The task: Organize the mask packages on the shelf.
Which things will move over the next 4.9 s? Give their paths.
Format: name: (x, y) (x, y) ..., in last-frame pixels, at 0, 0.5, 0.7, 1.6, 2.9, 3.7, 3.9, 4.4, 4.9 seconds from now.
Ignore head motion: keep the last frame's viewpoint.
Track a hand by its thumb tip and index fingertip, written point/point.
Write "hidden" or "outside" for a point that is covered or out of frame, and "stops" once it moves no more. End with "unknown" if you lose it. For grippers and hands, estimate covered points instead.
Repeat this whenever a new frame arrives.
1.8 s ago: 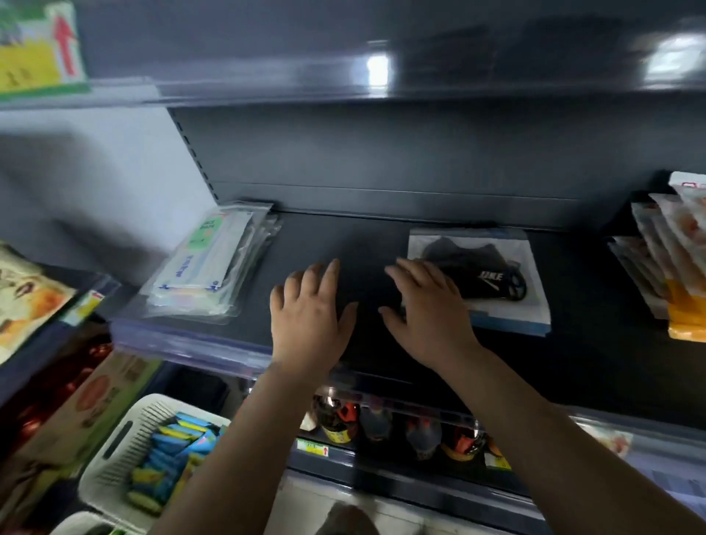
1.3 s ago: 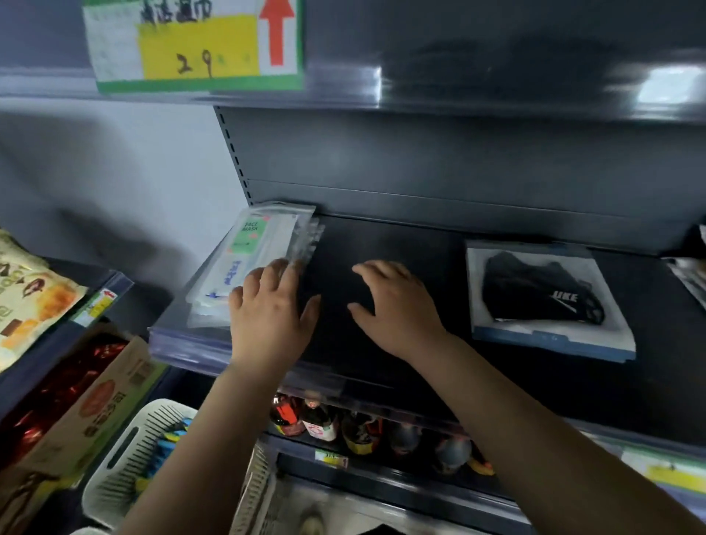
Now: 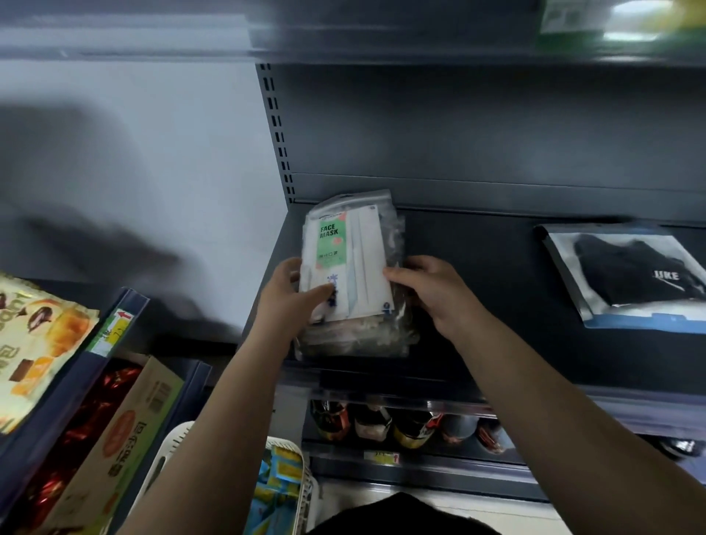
stack of white face mask packs with green label: (351, 270) (368, 265) (378, 251) (419, 236) (445, 223) (447, 223) stops
left hand: (332, 284)/(308, 259) (352, 285)/(318, 257) (351, 277)/(333, 248) (408, 295)/(350, 210) (422, 275)/(403, 232) (413, 276)/(381, 223) (409, 281)/(384, 222) (410, 295)/(393, 239) (407, 286)/(391, 239)
right hand: (379, 271)/(383, 267) (393, 283)/(411, 243) (414, 281)/(427, 234) (432, 304)/(482, 233) (457, 282)/(503, 211) (461, 284)/(512, 211) (464, 281)/(524, 207) (466, 288)/(508, 223) (474, 283)/(496, 227)

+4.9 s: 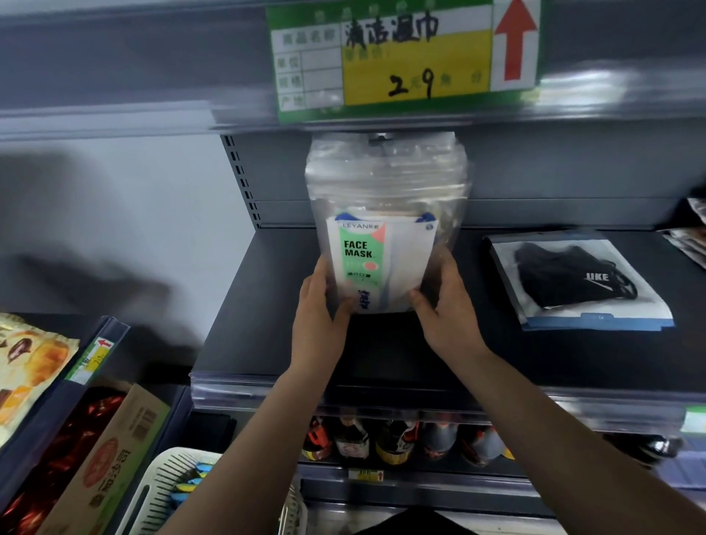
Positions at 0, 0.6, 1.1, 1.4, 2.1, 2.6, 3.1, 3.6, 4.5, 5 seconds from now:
stack of white face mask packs with green label: (384, 236) (388, 246) (391, 283) (390, 284) (389, 275) (388, 272) (387, 265) (384, 271) stops
left hand: (350, 300)/(333, 258) (357, 289)/(358, 272) (363, 299)/(357, 303) (363, 307)/(332, 272) (381, 342)/(349, 272) (377, 334)/(347, 267) (387, 338)/(388, 295) (449, 319)/(450, 275) outside/(700, 299) outside/(705, 300)
right hand: (410, 294)/(426, 241) (419, 282)/(422, 255) (418, 293)/(435, 279) (419, 314)/(454, 266) (400, 344)/(428, 269) (400, 340)/(429, 263) (405, 331)/(395, 283) (496, 344)/(496, 299) outside outside

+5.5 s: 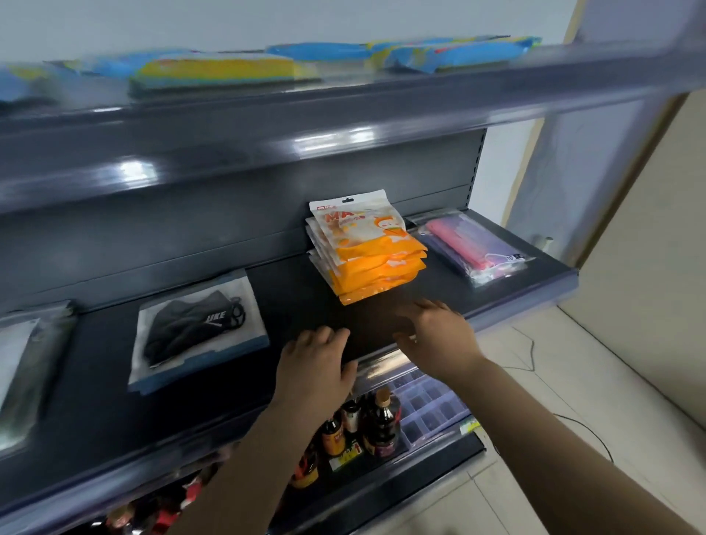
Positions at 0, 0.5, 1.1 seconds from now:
clear packs of pink and purple masks: (469, 245) (469, 245) (474, 229)
left hand: (359, 350)/(350, 316) (491, 300)/(462, 271) (472, 273)/(449, 258)
right hand: (395, 330)/(391, 306) (511, 284)/(499, 244) (492, 263)/(478, 234)

